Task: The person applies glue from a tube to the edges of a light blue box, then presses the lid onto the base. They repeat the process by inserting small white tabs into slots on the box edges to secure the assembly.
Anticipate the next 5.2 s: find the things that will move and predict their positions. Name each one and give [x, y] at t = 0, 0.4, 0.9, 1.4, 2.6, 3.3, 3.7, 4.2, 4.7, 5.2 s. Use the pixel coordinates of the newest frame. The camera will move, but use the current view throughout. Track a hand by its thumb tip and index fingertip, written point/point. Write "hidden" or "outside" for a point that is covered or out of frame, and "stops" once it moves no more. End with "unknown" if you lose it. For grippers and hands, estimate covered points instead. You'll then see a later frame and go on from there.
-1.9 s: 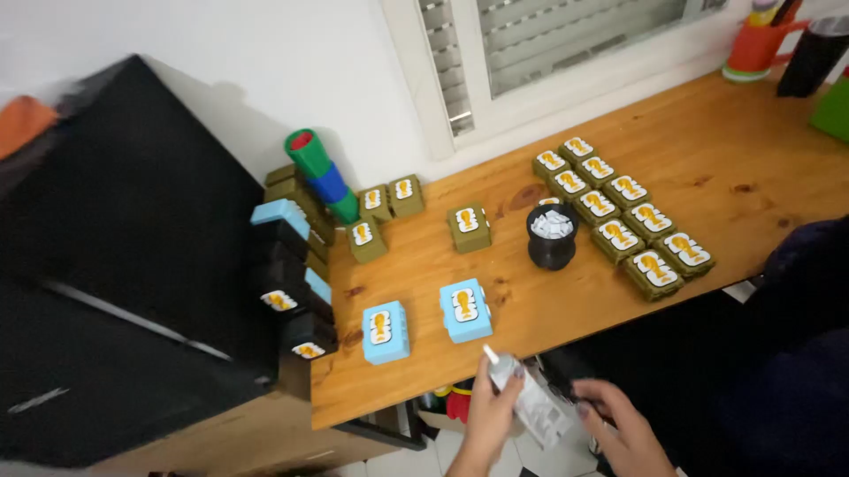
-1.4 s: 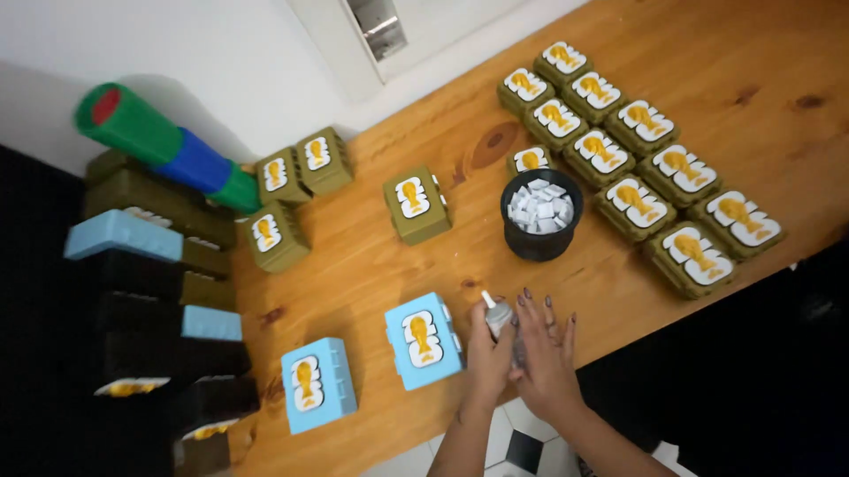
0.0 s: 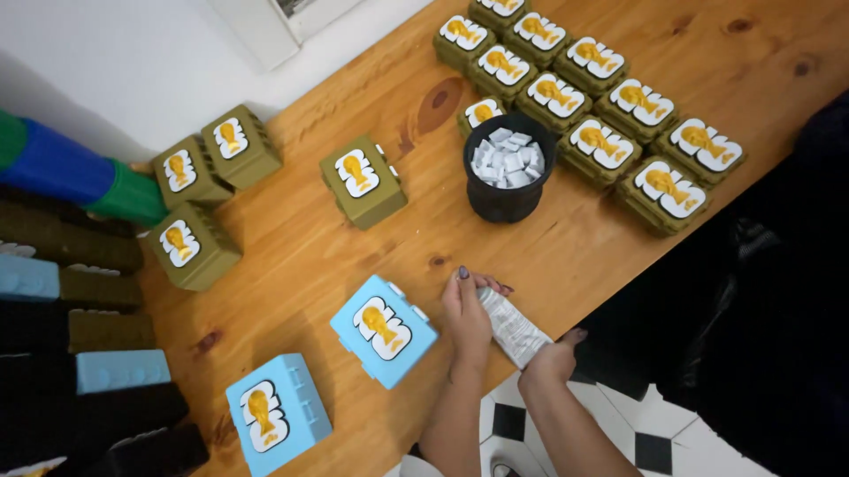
silver B-7000 glue tube: [512, 329] [517, 334] [522, 330] [526, 335] outside outside outside [249, 460] [283, 426] [196, 389]
left hand: [465, 272]/[481, 285] [473, 273]/[492, 290] [491, 275]/[507, 296] [502, 291]/[514, 307] outside outside outside/[121, 472] [209, 450]/[256, 424] [263, 429]/[291, 414] [170, 389]/[204, 360]
right hand: [586, 333]/[551, 329] [569, 328]/[560, 330] [563, 330]/[550, 341] [553, 327]/[544, 344] outside outside [308, 425]/outside [343, 438]/[342, 473] [344, 396]/[352, 407] [325, 374]/[331, 336]

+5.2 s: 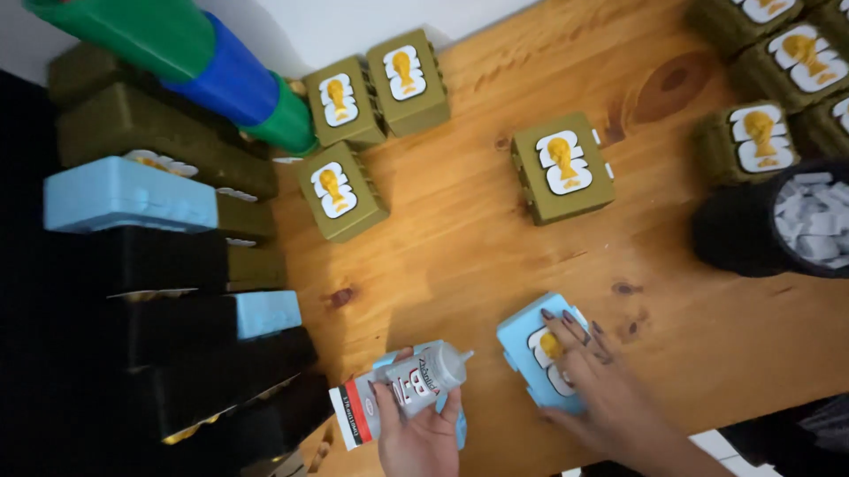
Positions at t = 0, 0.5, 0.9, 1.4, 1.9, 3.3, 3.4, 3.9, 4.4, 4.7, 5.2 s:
silver B-7000 glue tube: [401, 390] [420, 371] [435, 364] [474, 361] [559, 370] [561, 358] [561, 360] [540, 338] [586, 353] [592, 362] [582, 347]
gold trophy emblem plate with black back: [556, 358] [575, 387] [591, 385] [625, 419] [618, 438] [602, 443] [601, 444] [605, 442] [611, 453] [614, 452] [602, 449]
left hand: [377, 385]/[403, 353] [404, 354]/[435, 339] [417, 349]/[447, 331] [458, 347]/[479, 336] [562, 364]/[544, 335] [557, 351]/[548, 328] [556, 351]/[550, 328] [523, 313]/[557, 321] [565, 345]/[586, 324] [567, 340]/[580, 331] [562, 326]/[569, 313]
right hand: [541, 415]/[564, 382] [590, 427]/[589, 385] [580, 416]/[586, 384] [640, 429]/[640, 448] [639, 470]/[638, 466] [621, 468]/[625, 475] [622, 470]/[625, 476] [619, 466]/[621, 473] [619, 474]/[631, 473] outside [629, 472]/outside

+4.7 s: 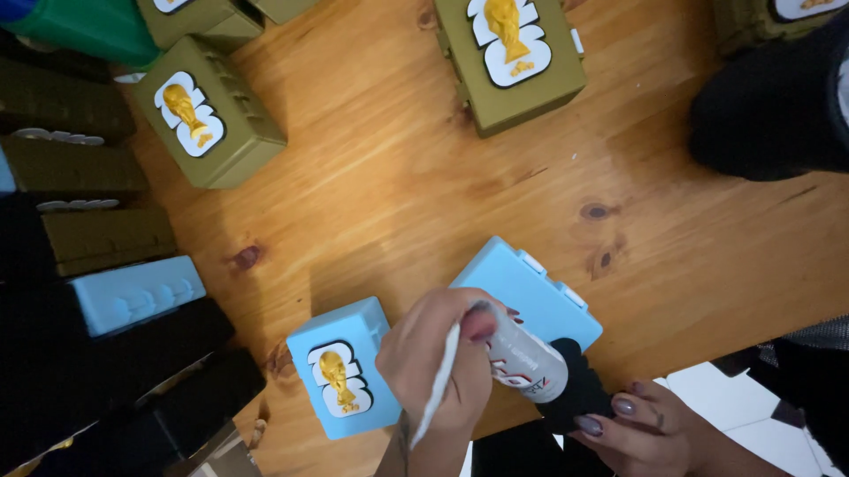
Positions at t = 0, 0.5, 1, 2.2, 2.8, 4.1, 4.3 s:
silver B-7000 glue tube: [504, 352] [503, 318] [502, 315] [377, 336] [423, 329] [387, 188] [350, 216]
gold trophy emblem plate with black back: [576, 390] [561, 388] [560, 387] [551, 379] [547, 393] [542, 392] [540, 395]
left hand: [474, 319]/[488, 310] [479, 289]/[486, 273] [483, 287]/[490, 276] [376, 310]/[383, 303] [386, 309]/[418, 332] [374, 221]/[351, 171] [339, 213]/[328, 196]
right hand: [575, 427]/[577, 433] [584, 424]/[578, 439] [580, 420]/[574, 428] [595, 437]/[580, 400] [593, 440]/[593, 439] [586, 435]/[595, 438] [580, 437]/[598, 451]

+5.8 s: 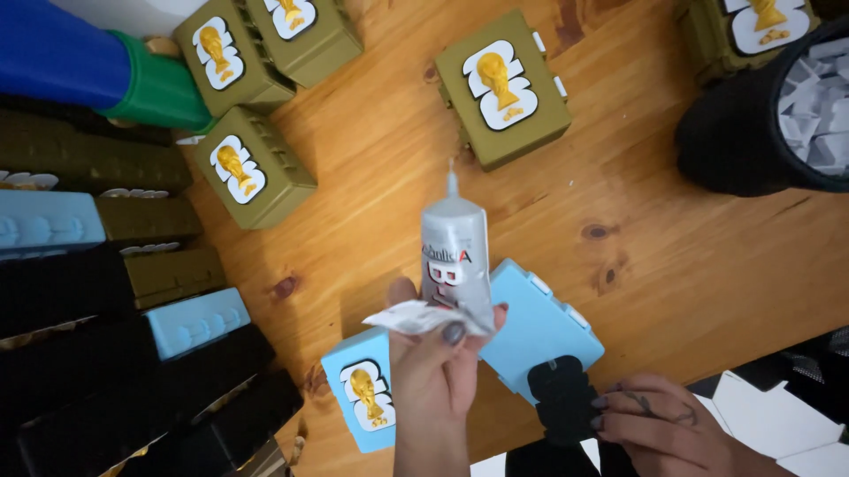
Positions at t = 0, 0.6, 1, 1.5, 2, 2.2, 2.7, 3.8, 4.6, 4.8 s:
silver B-7000 glue tube: [451, 276] [454, 361] [492, 406] [507, 396] [506, 394] [502, 396] [505, 408] [506, 433] [481, 430] [490, 392]
left hand: [456, 333]/[427, 298] [441, 389]/[429, 318] [497, 447]/[488, 397] [486, 425]/[509, 387] [481, 428]/[505, 385] [476, 431]/[499, 387] [500, 429]/[502, 395] [483, 463]/[499, 418] [460, 461]/[476, 411] [476, 410]/[484, 371]
right hand: [615, 442]/[609, 409] [609, 445]/[603, 423] [637, 446]/[612, 398] [626, 446]/[649, 445] [625, 439]/[651, 447] [619, 444]/[649, 449] [628, 442]/[653, 452] [625, 431]/[633, 435] [631, 444]/[639, 445] [627, 451]/[640, 446]

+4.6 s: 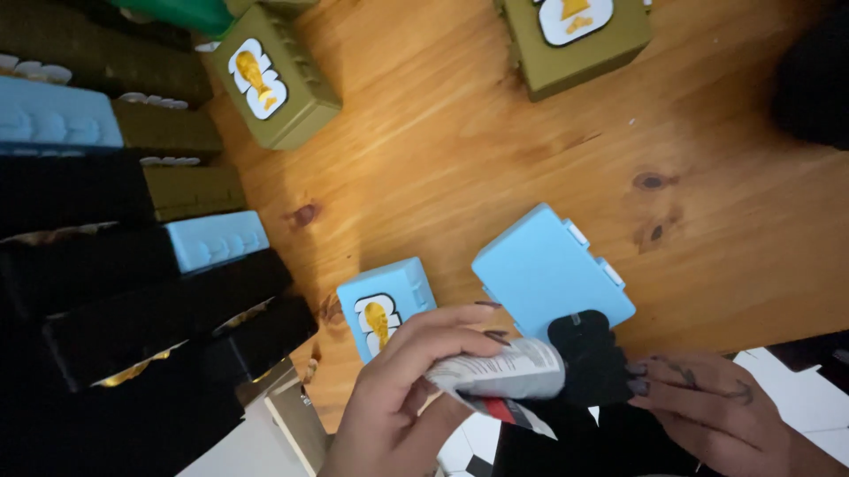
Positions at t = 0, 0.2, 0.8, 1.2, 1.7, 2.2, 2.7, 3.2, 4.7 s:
silver B-7000 glue tube: [495, 376] [508, 340] [528, 309] [529, 308] [521, 312] [517, 327] [572, 365] [576, 368] [571, 313]
gold trophy emblem plate with black back: [589, 359] [593, 364] [598, 359] [597, 360] [601, 358] [606, 356] [611, 351] [611, 345] [615, 366]
left hand: [467, 406]/[493, 356] [489, 357]/[505, 317] [524, 316]/[515, 295] [529, 310]/[520, 293] [519, 312]/[504, 302] [508, 366]/[495, 272] [554, 387]/[588, 346] [578, 384]/[571, 347] [576, 315]/[567, 300]
right hand: [643, 416]/[654, 417] [638, 422]/[655, 418] [653, 414]/[678, 429] [656, 414]/[680, 428] [659, 419]/[686, 432] [662, 413]/[691, 427] [662, 406]/[676, 417] [664, 416]/[687, 425] [666, 416]/[683, 422]

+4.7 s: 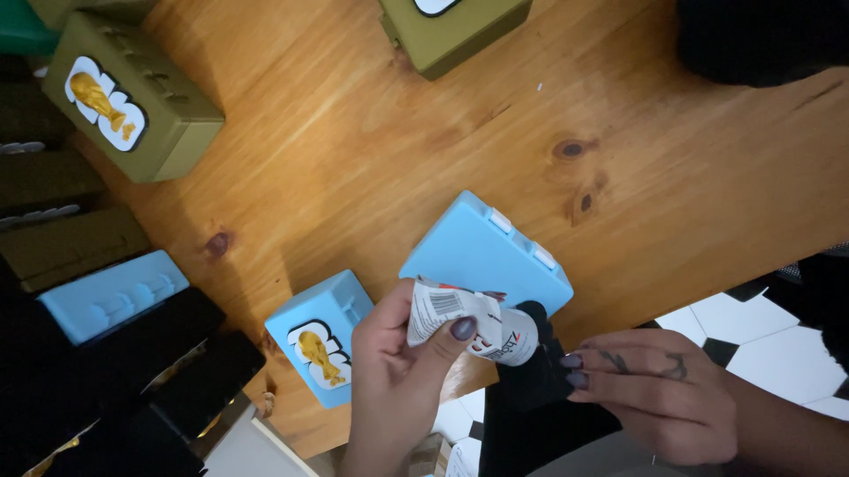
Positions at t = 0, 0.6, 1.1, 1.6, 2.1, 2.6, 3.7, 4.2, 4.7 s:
silver B-7000 glue tube: [471, 325] [466, 306] [465, 294] [416, 303] [217, 318] [195, 340] [255, 368] [314, 414] hidden
small white glue cap: hidden hidden hidden hidden [498, 264] [438, 243] [382, 351] hidden hidden
gold trophy emblem plate with black back: [537, 363] [537, 364] [535, 365] [531, 368] [468, 291] [436, 277] [441, 271] stops
left hand: [475, 327]/[467, 311] [465, 310]/[461, 290] [464, 298]/[457, 265] [421, 313]/[410, 283] [183, 351]/[220, 286] [196, 365]/[217, 300] [300, 387]/[265, 327] [359, 436]/[311, 376] unknown
right hand: [592, 406]/[606, 412] [585, 411]/[621, 421] [587, 411]/[623, 425] [598, 421]/[610, 432] [457, 274]/[493, 276] [408, 263]/[411, 252] [386, 369]/[371, 342] [425, 368]/[421, 372] [414, 286]/[387, 213]

